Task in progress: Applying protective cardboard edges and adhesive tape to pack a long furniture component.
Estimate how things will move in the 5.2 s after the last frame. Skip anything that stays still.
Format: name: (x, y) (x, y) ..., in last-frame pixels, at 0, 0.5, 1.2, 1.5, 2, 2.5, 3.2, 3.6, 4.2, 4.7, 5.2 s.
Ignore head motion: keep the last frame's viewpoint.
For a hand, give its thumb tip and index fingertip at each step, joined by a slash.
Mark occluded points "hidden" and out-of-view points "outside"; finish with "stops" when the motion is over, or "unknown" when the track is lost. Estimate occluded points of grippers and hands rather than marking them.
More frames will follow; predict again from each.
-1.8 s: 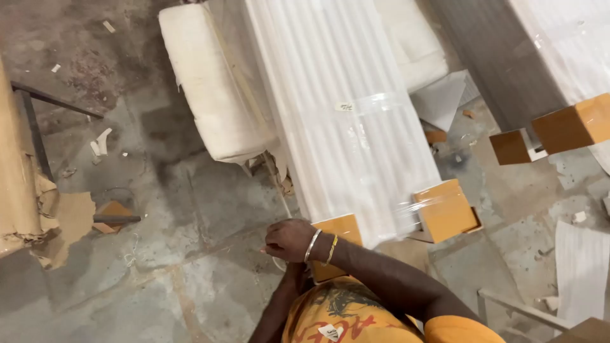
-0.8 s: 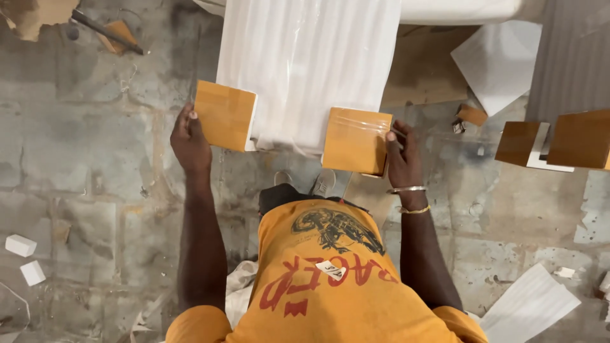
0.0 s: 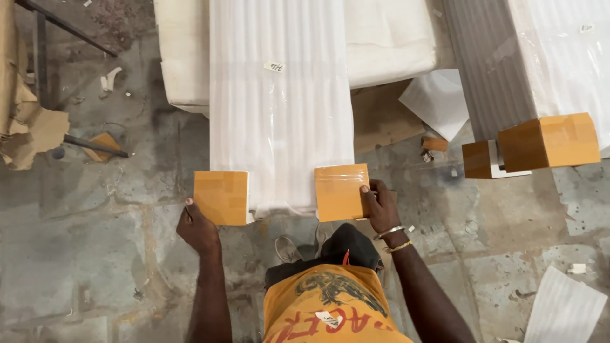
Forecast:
left hand: (188, 200)/(201, 201) (342, 239)/(333, 204) (347, 232)/(351, 208) (351, 230)/(354, 206) (358, 230)/(358, 210) (348, 224)/(349, 213) (349, 220)/(351, 211) (352, 223)/(353, 214) (353, 224)/(355, 215) (353, 220)/(355, 209) (353, 218)/(355, 208)
right hand: (365, 187)/(366, 182) (362, 177)/(353, 177) (351, 177)/(349, 177) (349, 173)/(347, 173) (370, 118)/(366, 123) (359, 139)/(354, 145) (366, 157)/(363, 162) (359, 163)/(356, 168) (359, 164)/(356, 170) (358, 170)/(355, 174) (358, 171)/(355, 175)

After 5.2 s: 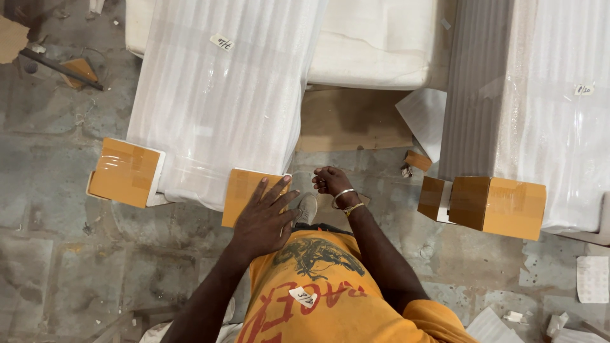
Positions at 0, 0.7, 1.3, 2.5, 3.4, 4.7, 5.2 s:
clear tape roll: hidden hidden hidden outside (333, 212) (291, 249) (332, 250)
left hand: (291, 222)/(296, 211) (295, 222)/(302, 209) (300, 215)/(309, 192) (338, 193)/(335, 183) (332, 180)/(337, 166) (319, 205)/(322, 198) (309, 191)/(311, 181)
right hand: (319, 170)/(316, 173) (336, 140)/(330, 144) outside outside (345, 201)/(342, 202) (288, 235)/(287, 230) (330, 227)/(323, 225)

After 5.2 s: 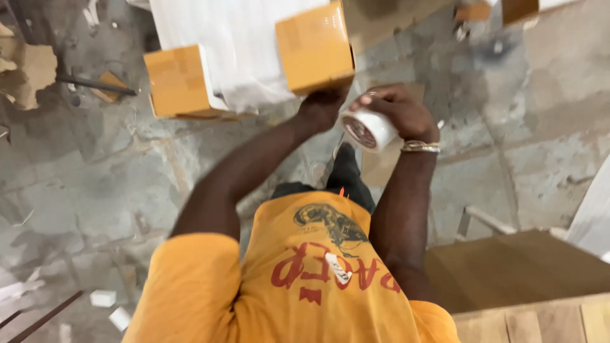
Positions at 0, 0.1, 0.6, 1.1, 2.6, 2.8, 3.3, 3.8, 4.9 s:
clear tape roll: (368, 130) (370, 121) (335, 22) outside outside outside outside outside outside
left hand: (339, 103)/(339, 94) (321, 119)/(320, 106) (175, 145)/(186, 143) (165, 98)/(181, 116) (163, 115)/(170, 113) (162, 115)/(169, 113) (163, 112)/(169, 110) (160, 108)/(167, 106) (165, 115)/(173, 114)
right hand: (360, 105)/(354, 108) (364, 95)/(357, 100) (311, 11)/outside outside outside outside outside outside outside

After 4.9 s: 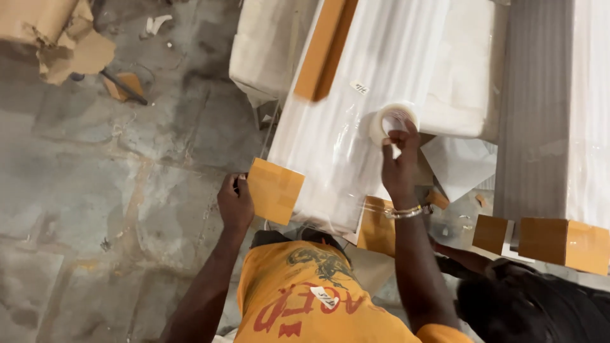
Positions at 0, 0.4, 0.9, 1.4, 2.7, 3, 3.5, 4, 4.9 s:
clear tape roll: (395, 125) (408, 120) stops
long orange cardboard edge strip: (327, 46) (327, 46) (299, 104) (320, 116) (309, 108) stops
long orange cardboard edge strip: hidden hidden (445, 69) (445, 69) (429, 139) (429, 129) (430, 159) (411, 165) (415, 159)
left hand: (243, 174)/(246, 175) (245, 172)/(250, 172) (267, 194)/(254, 173) (309, 172)/(301, 158) (430, 203)/(422, 188) (428, 204)/(417, 192) (455, 184)/(433, 159) (423, 196)/(407, 159) (420, 193)/(415, 153)
right hand: (380, 141)/(397, 124) (317, 143)/(328, 129) (296, 146)/(296, 138) (413, 230)/(410, 222) (404, 201)/(415, 203) (406, 202)/(414, 203) (432, 210)/(425, 217) (397, 233)/(419, 202) (397, 227)/(420, 200)

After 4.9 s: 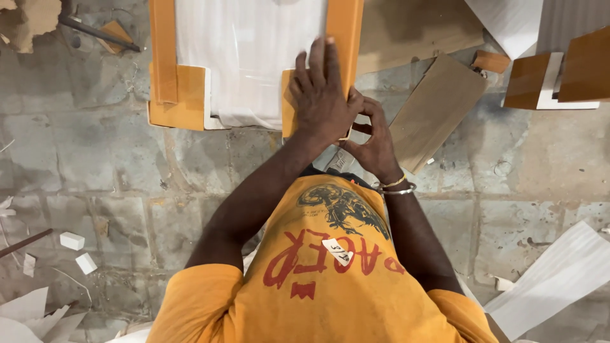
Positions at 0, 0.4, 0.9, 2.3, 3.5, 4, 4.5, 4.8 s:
long orange cardboard edge strip: (163, 51) (163, 51) (163, 51) (176, 40) (194, 8) outside outside outside
long orange cardboard edge strip: (343, 48) (348, 13) outside outside stops
left hand: (354, 93)/(325, 42) (362, 97)/(342, 49) (232, 102)/(210, 77) (187, 124)/(180, 87) (209, 140)/(185, 74) (212, 128)/(177, 59) (215, 125)/(203, 62) (213, 123)/(201, 60)
right hand: (331, 144)/(352, 103) (332, 147)/(362, 96) (287, 98)/(299, 63) (171, 51)/outside (237, 15)/outside outside outside outside

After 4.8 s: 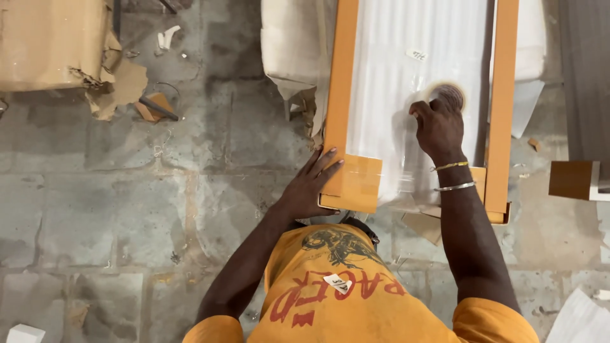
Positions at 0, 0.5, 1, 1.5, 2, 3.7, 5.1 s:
long orange cardboard edge strip: (340, 95) (335, 83) (343, 94) (340, 125) (344, 94) (344, 103) (299, 139)
left hand: (335, 214)/(341, 161) (338, 213)/(339, 160) (338, 157)/(323, 130) (340, 143)/(334, 138) (338, 146)/(330, 135) (341, 173)/(326, 147) (315, 121)/(303, 115)
right hand: (418, 113)/(413, 111) (414, 104)/(411, 97) (418, 111)/(418, 103) (425, 111)/(420, 105) (420, 105)/(418, 99) unknown

